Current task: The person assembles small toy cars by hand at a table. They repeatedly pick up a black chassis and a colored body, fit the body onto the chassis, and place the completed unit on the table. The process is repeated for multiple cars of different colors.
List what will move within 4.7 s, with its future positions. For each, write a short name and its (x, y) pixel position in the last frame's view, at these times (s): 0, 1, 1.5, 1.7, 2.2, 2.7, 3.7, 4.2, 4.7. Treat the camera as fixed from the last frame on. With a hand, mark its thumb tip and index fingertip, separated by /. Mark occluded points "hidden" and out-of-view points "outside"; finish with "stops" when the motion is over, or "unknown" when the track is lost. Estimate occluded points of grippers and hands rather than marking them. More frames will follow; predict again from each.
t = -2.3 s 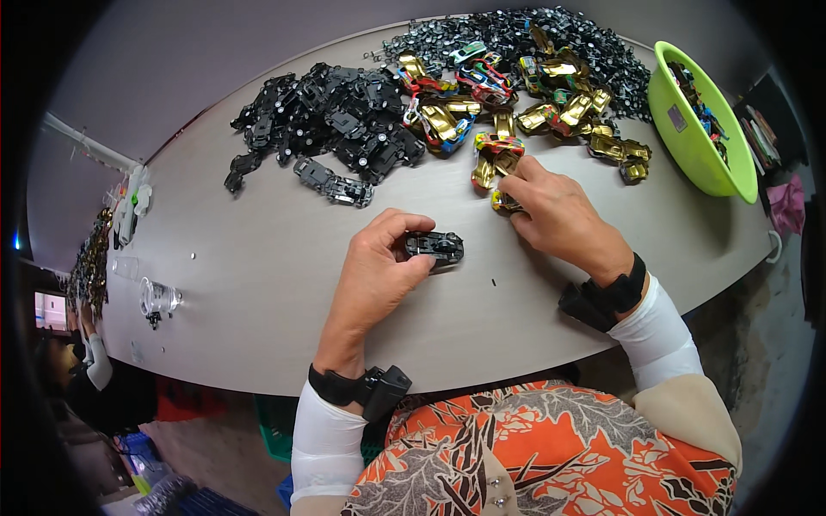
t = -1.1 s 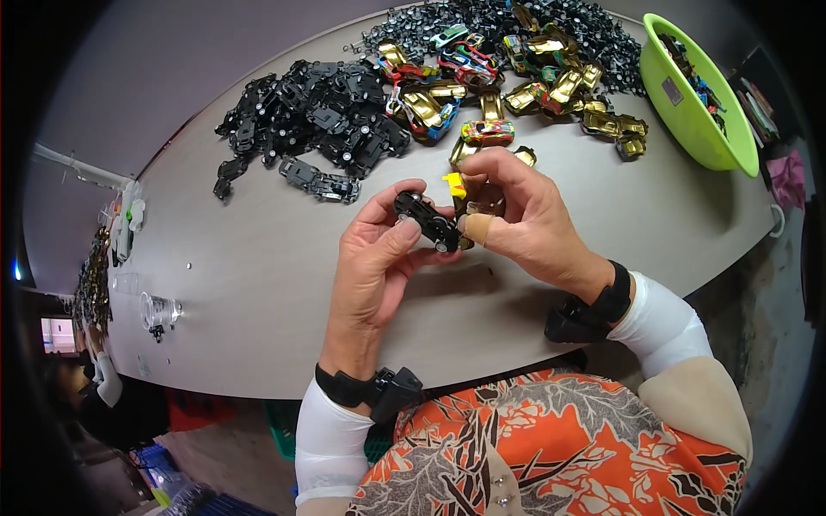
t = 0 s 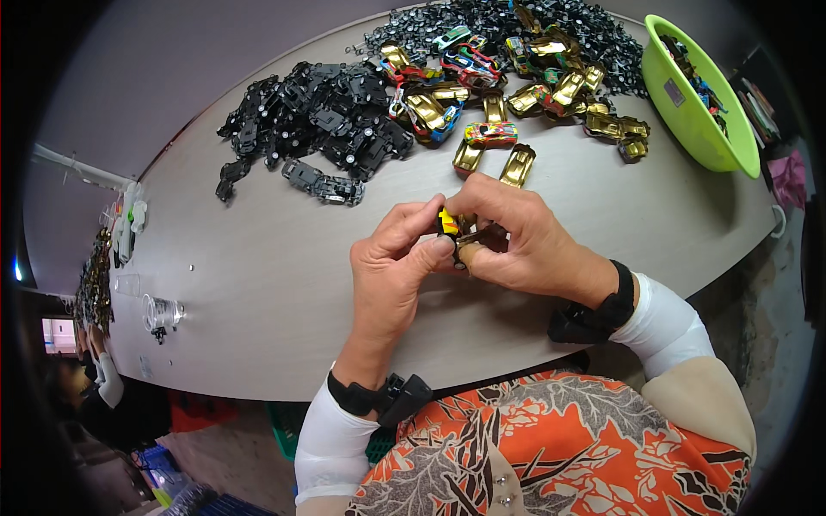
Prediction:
black toy car chassis: (447, 235) (445, 244) (447, 259) (444, 254) (431, 238) (459, 252) (360, 402) hidden hidden
yellow and gold car body: (454, 227) (454, 231) (453, 251) (450, 246) (434, 232) (460, 242) (369, 395) hidden hidden
white, green and gold car body: (518, 165) (518, 165) (518, 165) (518, 165) (518, 165) (518, 165) (518, 165) (505, 186) (487, 199)
left hand: (447, 242)/(442, 197) (459, 249)/(462, 239) (468, 262)/(469, 258) (462, 262)/(465, 255) (441, 237)/(432, 219) (469, 262)/(470, 246) (376, 405)/(377, 392) (360, 408)/(353, 384) (348, 207)/(350, 176)
right hand: (465, 242)/(454, 217) (491, 226)/(489, 222) (476, 250)/(472, 243) (476, 245)/(469, 238) (486, 253)/(471, 242) (503, 239)/(499, 236) (523, 210)/(501, 196) (518, 200)/(495, 177) (534, 192)/(530, 163)

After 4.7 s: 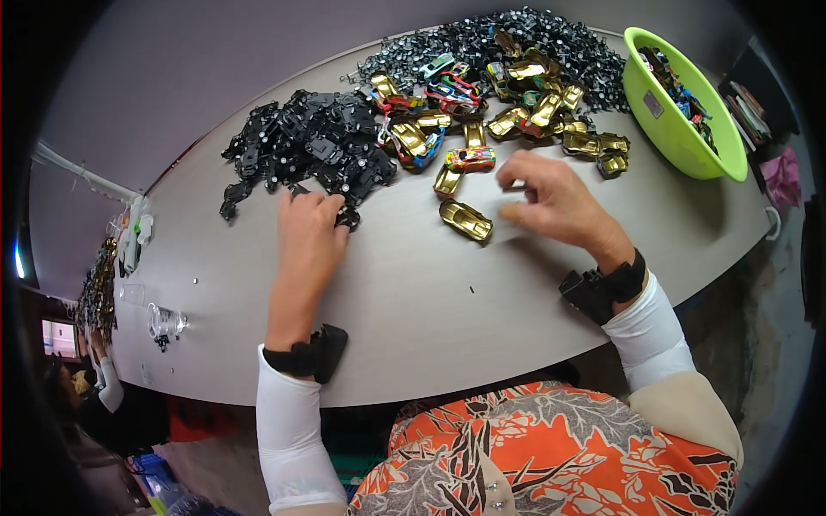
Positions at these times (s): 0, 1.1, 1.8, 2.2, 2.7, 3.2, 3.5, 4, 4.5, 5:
black toy car chassis: (341, 215) (431, 267) (430, 243) (421, 232) (426, 234) (426, 234) (431, 238) (440, 238) (450, 244) (439, 261)
white, green and gold car body: (466, 221) (449, 254) (455, 241) (450, 248) (459, 224) (465, 217) (458, 225) (451, 238) (459, 242) (449, 248)
left hand: (340, 228)/(341, 200) (439, 250)/(440, 225) (432, 246)/(428, 210) (427, 239)/(424, 208) (424, 238)/(427, 204) (427, 240)/(428, 206) (434, 244)/(434, 209) (448, 256)/(445, 214) (460, 262)/(466, 229) (465, 284)/(459, 251)
right hand: (510, 212)/(506, 184) (461, 268)/(451, 247) (458, 253)/(442, 232) (454, 261)/(442, 228) (457, 248)/(455, 201) (462, 244)/(463, 194) (458, 251)/(454, 203) (455, 260)/(444, 219) (465, 244)/(461, 230) (480, 241)/(466, 239)

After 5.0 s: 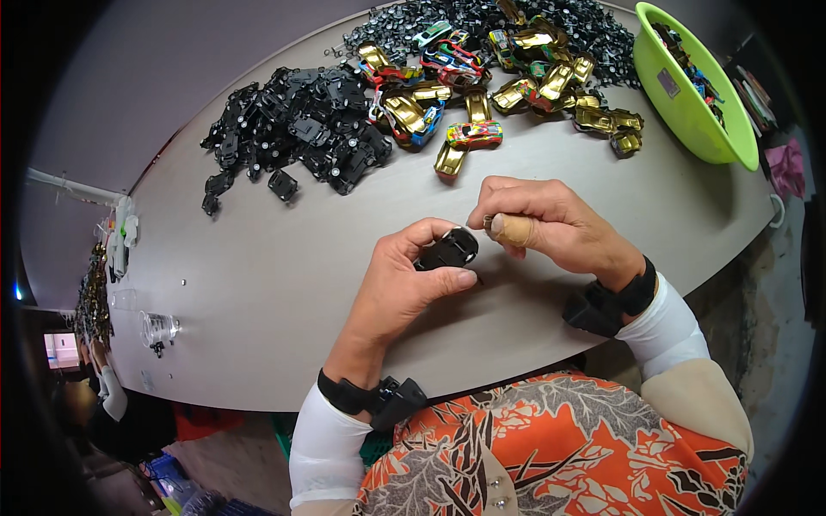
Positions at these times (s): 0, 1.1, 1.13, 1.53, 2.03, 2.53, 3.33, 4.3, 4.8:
black toy car chassis: (447, 252) (453, 248) (451, 247) (434, 235) (459, 253) (456, 263) (344, 427) hidden hidden
white, green and gold car body: (457, 236) (462, 239) (460, 238) (438, 232) (463, 242) (461, 255) (345, 421) hidden hidden
black toy car chassis: hidden hidden hidden hidden hidden (352, 167) (352, 167) (384, 205) (428, 228)
red and yellow patterned car body: (474, 134) (474, 134) (474, 134) (474, 134) (474, 134) (474, 134) (476, 142) (470, 199) (459, 221)
shiny gold car body: (478, 108) (478, 108) (478, 108) (478, 108) (478, 108) (478, 108) (482, 112) (491, 124) (491, 124)
left hand: (475, 276)/(468, 239) (464, 259)/(467, 251) (462, 257)/(465, 249) (443, 232)/(435, 213) (470, 264)/(472, 249) (473, 276)/(474, 266) (352, 431)/(343, 416) (374, 204)/(371, 196) (431, 238)/(438, 211)
right hand: (493, 230)/(477, 228) (486, 229)/(481, 225) (489, 221)/(483, 218) (489, 264)/(475, 259) (496, 244)/(491, 245) (483, 262)/(482, 256) (499, 148)/(493, 139) (487, 218)/(478, 199) (475, 232)/(458, 211)

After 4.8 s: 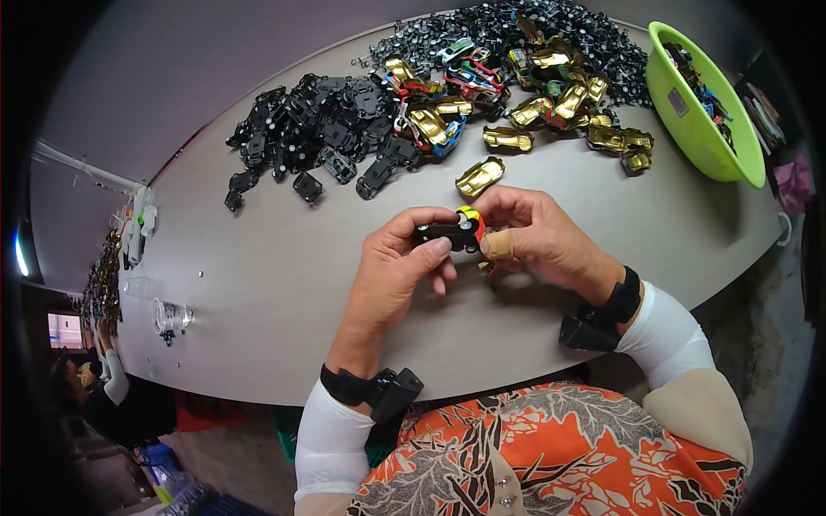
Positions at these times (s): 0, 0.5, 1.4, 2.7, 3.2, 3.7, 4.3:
black toy car chassis: (445, 236) (447, 242) (449, 239) (465, 240) (468, 244) (478, 250) (478, 251)
red and yellow patterned car body: (475, 230) (481, 234) (480, 221) (478, 241) (479, 244) (486, 253) (488, 250)
left hand: (447, 245)/(455, 220) (447, 236)/(451, 206) (453, 246)/(445, 204) (472, 250)/(473, 215) (466, 256)/(464, 234) (477, 269)/(471, 245) (473, 269)/(471, 253)
right hand: (489, 241)/(474, 220) (496, 228)/(477, 217) (489, 245)/(489, 204) (478, 258)/(478, 237) (488, 252)/(490, 240) (487, 270)/(492, 240) (490, 256)/(497, 228)

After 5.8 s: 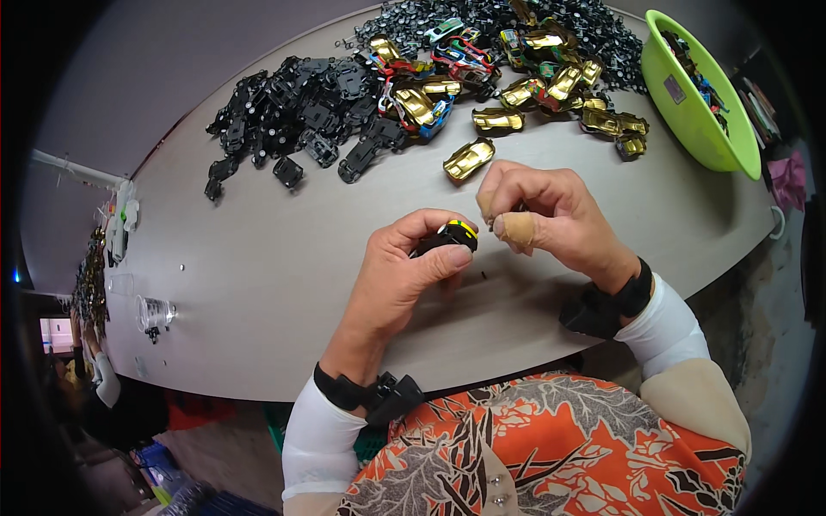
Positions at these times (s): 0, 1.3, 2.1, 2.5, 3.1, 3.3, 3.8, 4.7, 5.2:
black toy car chassis: (445, 240) (439, 234) (459, 261) (449, 281) hidden hidden hidden hidden hidden
red and yellow patterned car body: (460, 228) (443, 238) (461, 251) (440, 278) hidden hidden hidden hidden hidden
black toy car chassis: (357, 161) (357, 161) (357, 161) (357, 161) (357, 161) (357, 161) (357, 161) (368, 155) (445, 200)
red, white and gold car body: (469, 159) (469, 159) (469, 159) (469, 159) (450, 174) (448, 190) (466, 199) (481, 171) (487, 186)
left hand: (470, 253)/(470, 231) (442, 225)/(436, 208) (475, 267)/(478, 256) (462, 287)/(461, 278) (340, 435)/(329, 418) (342, 344)/(336, 321) (445, 211)/(443, 189) (376, 168)/(361, 139) (439, 203)/(444, 157)
right hand: (500, 234)/(503, 232) (484, 262)/(474, 255) (492, 260)/(483, 252) (478, 280)/(464, 271) (465, 179)/(437, 163) (460, 190)/(448, 169) (507, 163)/(500, 152) (482, 183)/(486, 164) (490, 200)/(484, 167)

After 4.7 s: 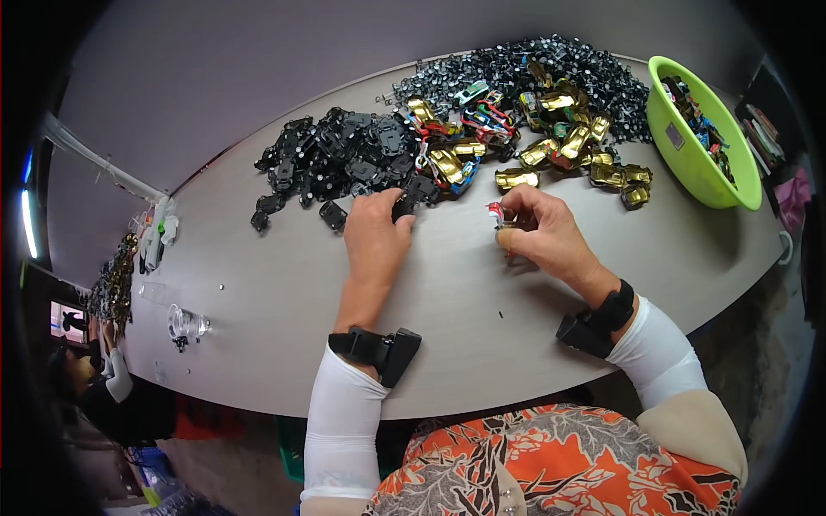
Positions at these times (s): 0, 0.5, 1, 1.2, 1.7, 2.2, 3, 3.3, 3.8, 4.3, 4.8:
black toy car chassis: (404, 206) (470, 248) (499, 251) (499, 243) (491, 253) (470, 268) (474, 258) (481, 263) (485, 263) (491, 264) (492, 268)
red, white and gold car body: (499, 224) (504, 237) (515, 253) (513, 249) (501, 252) (511, 244) (505, 246) (492, 253) (492, 258) (500, 265) (502, 268)
left hand: (411, 218)/(399, 193) (465, 251)/(469, 212) (482, 236)/(489, 226) (497, 255)/(499, 229) (488, 272)/(491, 245) (471, 273)/(476, 244) (473, 266)/(473, 228) (487, 275)/(481, 232) (488, 269)/(492, 233) (490, 273)/(497, 243) (494, 277)/(495, 268)
right hand: (501, 235)/(504, 219) (506, 249)/(502, 221) (522, 251)/(520, 225) (523, 241)/(518, 215) (518, 251)/(504, 240) (518, 251)/(513, 215) (510, 262)/(510, 225) (504, 272)/(498, 234) (499, 272)/(489, 246) (501, 268)/(506, 257) (505, 274)/(514, 253)

